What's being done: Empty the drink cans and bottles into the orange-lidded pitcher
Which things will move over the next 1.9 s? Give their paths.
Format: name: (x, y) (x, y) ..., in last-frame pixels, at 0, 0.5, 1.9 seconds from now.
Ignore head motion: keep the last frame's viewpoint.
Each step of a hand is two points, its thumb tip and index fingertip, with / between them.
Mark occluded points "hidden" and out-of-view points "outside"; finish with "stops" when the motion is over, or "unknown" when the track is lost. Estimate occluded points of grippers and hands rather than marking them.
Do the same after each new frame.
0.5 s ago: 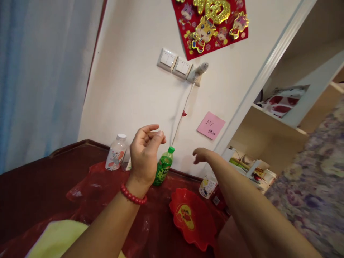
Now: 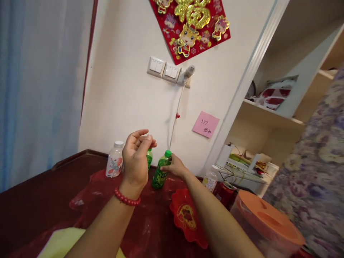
green tea bottle: (161, 171) (203, 181) (196, 178)
green bottle cap: (168, 153) (218, 170) (219, 182)
left hand: (153, 135)/(147, 133) (196, 201)/(200, 174) (180, 184)/(191, 171)
right hand: (161, 157)/(162, 157) (196, 183)/(200, 170) (214, 187)/(209, 176)

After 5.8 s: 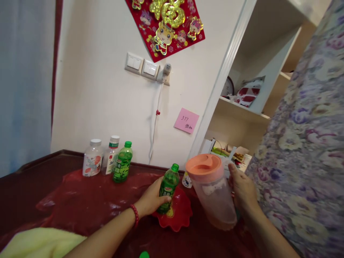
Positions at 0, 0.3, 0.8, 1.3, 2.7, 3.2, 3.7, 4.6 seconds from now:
orange-lidded pitcher: hidden (209, 183) (207, 175) (209, 171) (205, 166) stops

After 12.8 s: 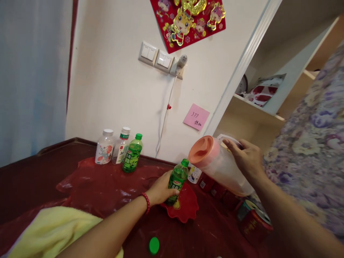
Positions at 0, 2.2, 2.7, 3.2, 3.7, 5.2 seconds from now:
green bottle cap: (154, 245) (154, 245) (152, 250) (175, 202) hidden (186, 163)
orange-lidded pitcher: (220, 166) (230, 210) stops

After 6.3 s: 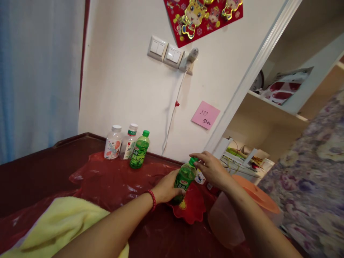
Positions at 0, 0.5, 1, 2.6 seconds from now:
right hand: (195, 162)/(189, 156) (194, 161)/(189, 159) (191, 160)/(193, 163) (189, 155)/(195, 161)

